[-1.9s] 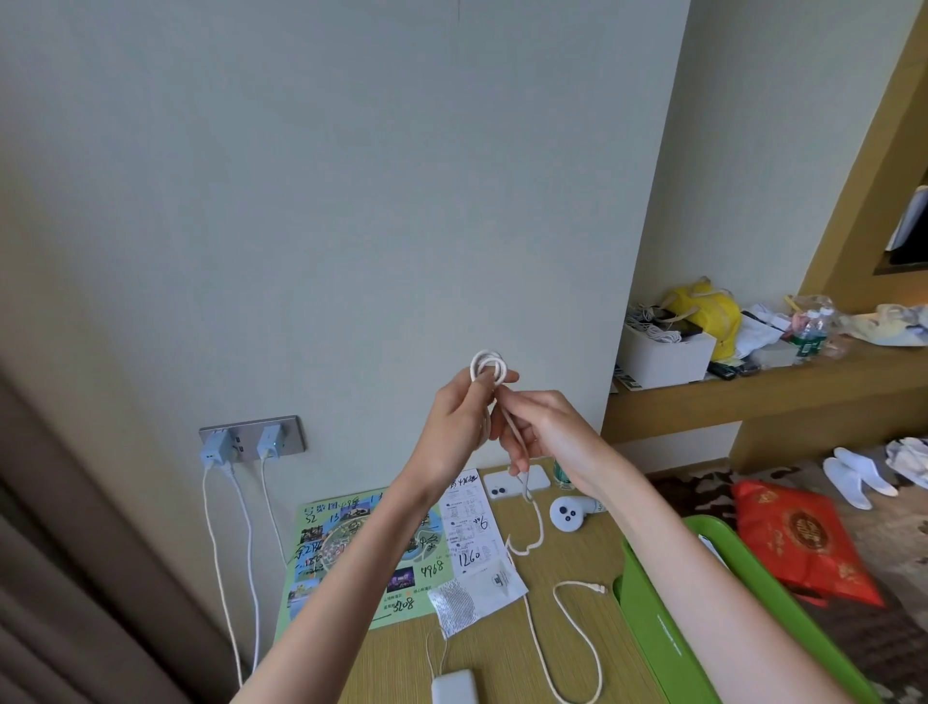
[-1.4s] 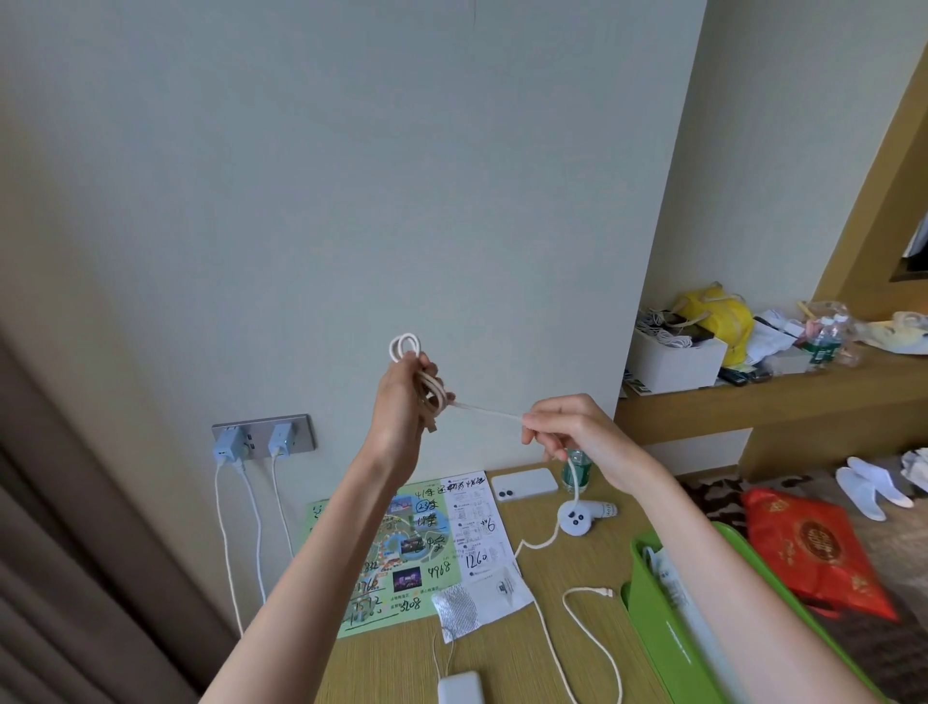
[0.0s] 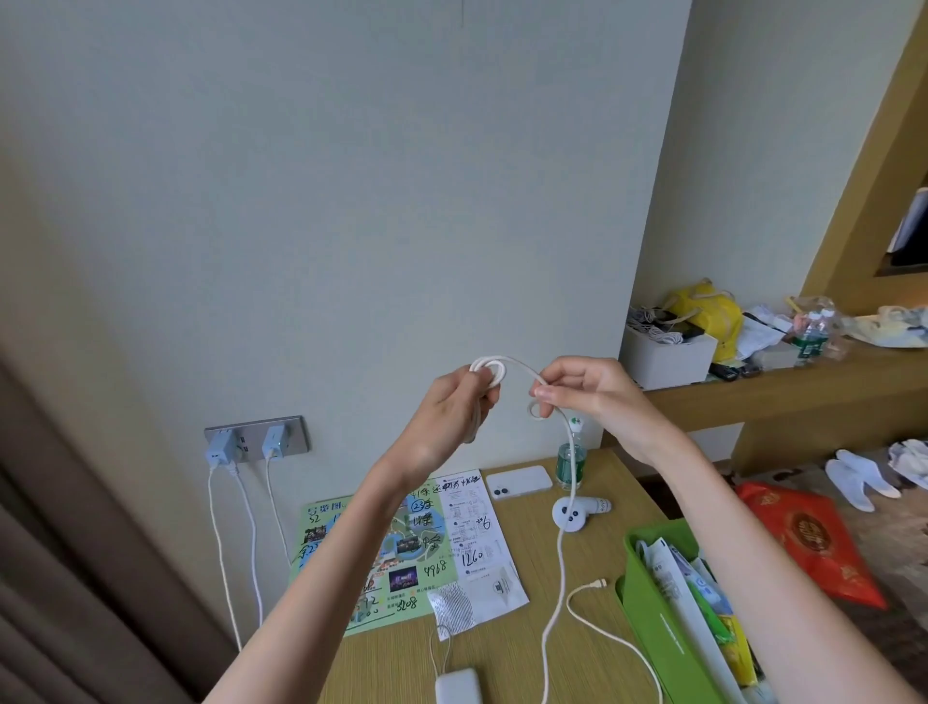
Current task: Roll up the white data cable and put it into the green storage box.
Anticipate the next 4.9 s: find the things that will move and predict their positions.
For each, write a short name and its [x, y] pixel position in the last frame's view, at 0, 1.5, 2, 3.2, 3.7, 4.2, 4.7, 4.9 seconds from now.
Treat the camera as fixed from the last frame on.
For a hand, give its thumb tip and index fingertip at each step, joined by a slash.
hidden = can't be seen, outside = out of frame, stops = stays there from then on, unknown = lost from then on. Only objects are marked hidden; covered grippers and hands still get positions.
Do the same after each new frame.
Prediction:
white data cable: [492, 372] [479, 318] [578, 365] [411, 355] [431, 401] [448, 395] [449, 409] [457, 415]
left hand: [487, 364]/[490, 401] [486, 304]/[498, 334] [581, 356]/[596, 383] [412, 329]/[433, 335] [445, 366]/[455, 389] [463, 391]/[470, 415] [466, 404]/[458, 414] [472, 407]/[481, 422]
right hand: [536, 392]/[532, 395] [584, 367]/[571, 388] [586, 320]/[589, 337] [497, 396]/[516, 423] [455, 378]/[451, 377] [453, 394]/[450, 374] [462, 390]/[462, 384] [470, 386]/[464, 386]

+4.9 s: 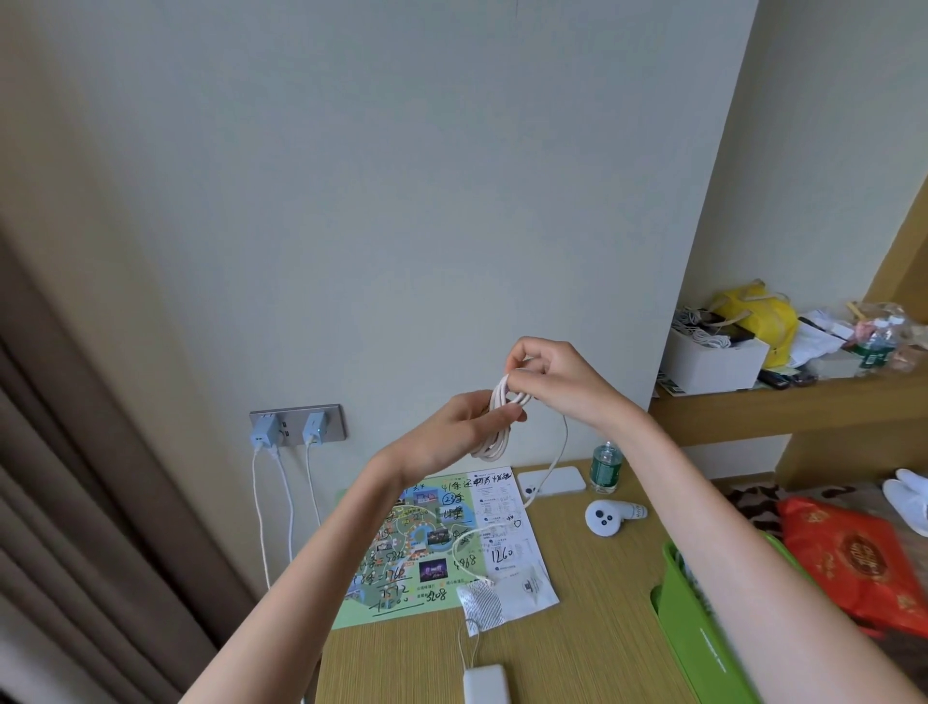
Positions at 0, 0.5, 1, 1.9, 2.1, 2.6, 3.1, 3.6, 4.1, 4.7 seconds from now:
white data cable: [500, 411] [469, 369] [461, 355] [241, 383] [260, 390] [289, 395] [286, 361] [292, 350] [255, 340] [246, 370]
left hand: [517, 404]/[525, 420] [466, 362]/[492, 368] [462, 354]/[482, 371] [251, 381]/[256, 392] [266, 393]/[258, 413] [285, 387]/[309, 402] [278, 361]/[308, 367] [296, 351]/[323, 346] [257, 339]/[282, 323] [248, 367]/[267, 349]
right hand: [514, 383]/[509, 382] [524, 376]/[513, 402] [466, 365]/[474, 418] [344, 422]/[342, 427] [305, 408]/[308, 414] [282, 367]/[287, 365] [312, 326]/[325, 360] [314, 363]/[312, 389] [345, 395]/[345, 417] [384, 389]/[389, 397]

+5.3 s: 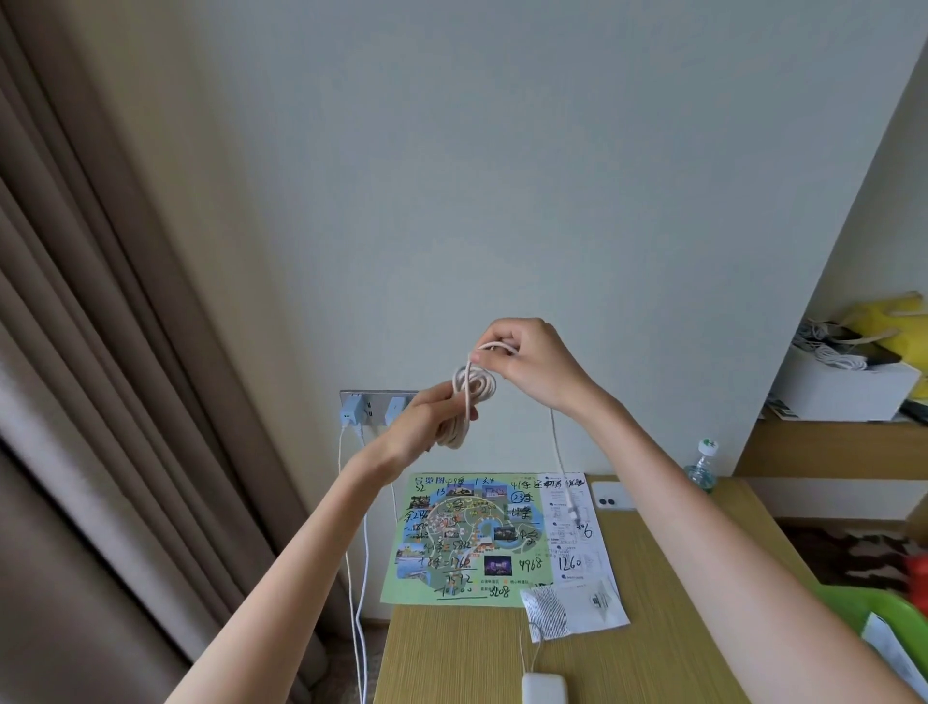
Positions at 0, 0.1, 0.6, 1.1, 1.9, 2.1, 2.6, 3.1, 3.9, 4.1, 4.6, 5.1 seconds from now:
white data cable: [467, 395] [476, 395] [505, 408] [514, 413] [501, 423] [520, 422] [486, 374] [496, 394] [521, 412] [518, 417] [526, 427] [532, 427]
left hand: [468, 393]/[476, 411] [476, 381]/[487, 415] [514, 420]/[510, 433] [518, 427]/[508, 438] [493, 437]/[484, 418] [517, 434]/[504, 411] [491, 378]/[485, 359] [492, 395]/[496, 382] [514, 417]/[523, 411] [509, 418]/[521, 415] [526, 436]/[523, 418] [530, 434]/[514, 413]
right hand: [474, 355]/[476, 360] [477, 355]/[484, 357] [510, 363]/[516, 367] [519, 399]/[508, 400] [498, 392]/[503, 402] [505, 373]/[511, 382] [498, 405]/[493, 426] [522, 353]/[520, 353] [542, 377]/[540, 354] [538, 399]/[537, 387] [527, 397]/[524, 397] [530, 410]/[525, 415]

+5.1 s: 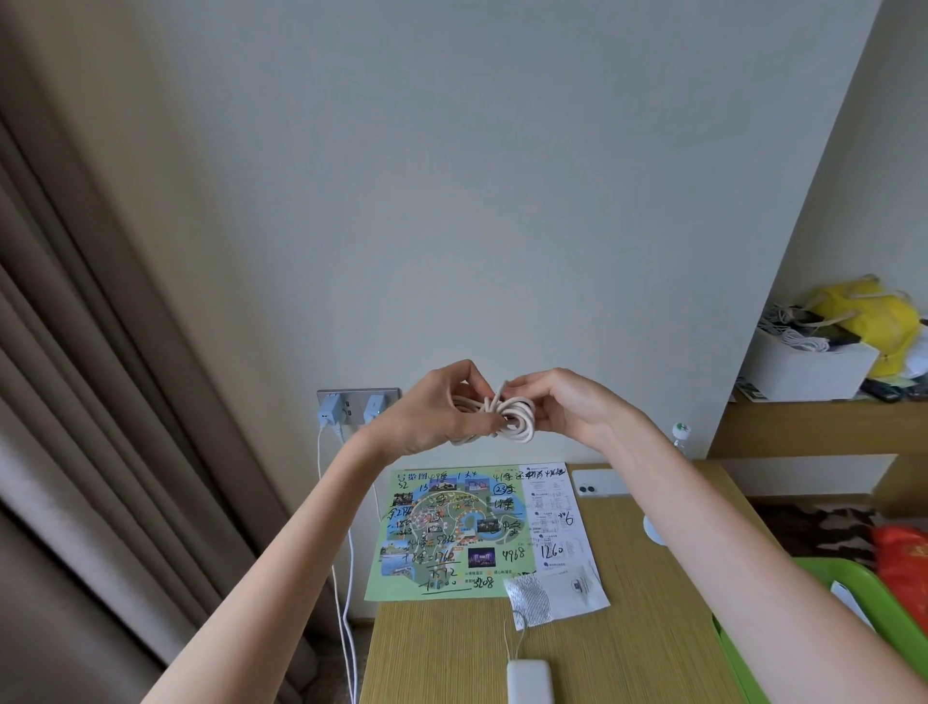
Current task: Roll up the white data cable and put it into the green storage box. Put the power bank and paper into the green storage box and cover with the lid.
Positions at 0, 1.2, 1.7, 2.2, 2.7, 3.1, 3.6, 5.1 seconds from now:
white data cable: [500, 417] [513, 422] [627, 495] [825, 586] [902, 676] outside outside outside
white power bank: [529, 682] [529, 682] [529, 682] [529, 682] [529, 682] [529, 682] [529, 682] [592, 673]
dark gray square power bank: hidden hidden outside outside outside outside outside [500, 688]
left hand: [500, 424]/[484, 404] [508, 418]/[502, 411] [624, 487]/[618, 490] [820, 579]/[800, 585] [916, 700]/[887, 660] outside [772, 633]/[768, 629] [518, 676]/[477, 667]
right hand: [501, 400]/[495, 405] [528, 419]/[521, 401] [627, 503]/[637, 494] [857, 575]/[870, 587] outside outside [834, 691]/[820, 676] [571, 692]/[604, 647]

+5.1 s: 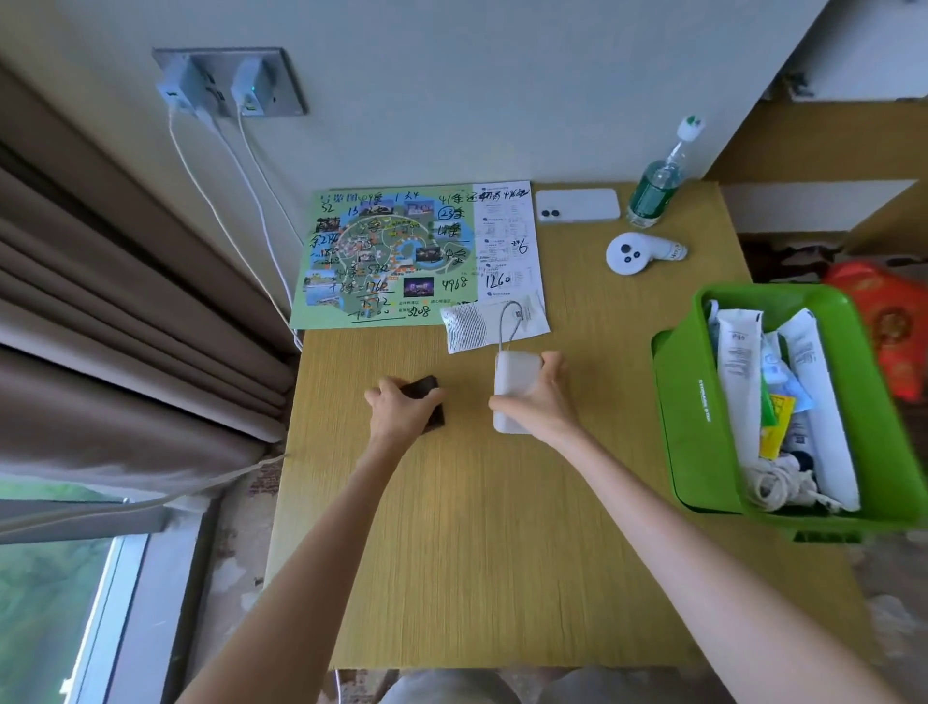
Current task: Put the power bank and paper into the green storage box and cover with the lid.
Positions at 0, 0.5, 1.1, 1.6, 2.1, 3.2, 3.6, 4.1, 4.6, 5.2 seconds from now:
white power bank: [515, 389] [708, 302] [808, 369] [790, 396] [795, 404] hidden hidden hidden hidden hidden
dark gray square power bank: [423, 401] [503, 300] [526, 340] [527, 337] [485, 337] [783, 367] [784, 411] [544, 438] stops
white paper packet: [494, 322] [494, 322] [494, 322] [494, 322] [506, 332] [800, 409] [586, 396] stops
green storage box: [790, 406] [790, 406] [790, 406] [790, 406] [790, 406] [790, 406] [812, 416] [819, 417] [808, 403] [613, 400]
left hand: [441, 391]/[403, 384] [520, 320]/[496, 287] [533, 339]/[520, 316] [538, 341]/[520, 307] [535, 335]/[523, 324] [842, 326]/[803, 348] [794, 382]/[788, 360] [728, 369]/[717, 333] [684, 350]/[676, 326] [510, 354]/[493, 332]
right hand: [490, 404]/[532, 368] [674, 321]/[737, 270] [776, 403]/[835, 341] [767, 416]/[816, 373] [805, 391]/[818, 367] [842, 402]/[848, 386] [887, 406]/[904, 381] [879, 415]/[887, 394] [858, 384]/[863, 356] [650, 379]/[653, 351]

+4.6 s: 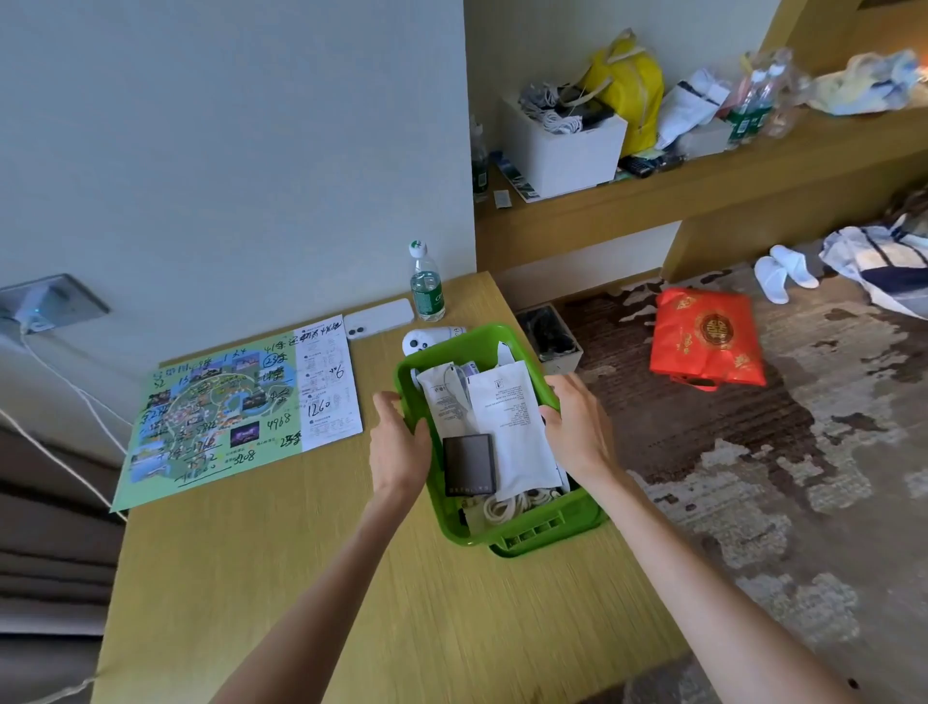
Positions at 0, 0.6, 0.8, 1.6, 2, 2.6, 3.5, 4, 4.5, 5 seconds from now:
green storage box: [496, 435] [344, 484] [330, 499] [324, 504] [324, 512] [339, 599] stops
green box lid: [551, 533] [551, 533] [551, 533] [522, 426] [439, 350] [353, 399] [364, 471] [372, 475] [378, 479] [403, 499]
left hand: [416, 421]/[402, 404] [274, 470]/[254, 456] [262, 491]/[243, 474] [259, 492]/[239, 474] [260, 492]/[241, 475] [189, 429]/[227, 431] [242, 485]/[227, 479] [253, 483]/[243, 477] [251, 470]/[230, 448] [276, 438]/[270, 401]
right hand: [549, 406]/[547, 383] [405, 452]/[402, 429] [392, 464]/[391, 441] [454, 461]/[462, 467] [420, 370]/[430, 381] [367, 383]/[363, 396] [379, 451]/[403, 471] [390, 460]/[410, 466] [379, 444]/[375, 397] [339, 426]/[348, 381]

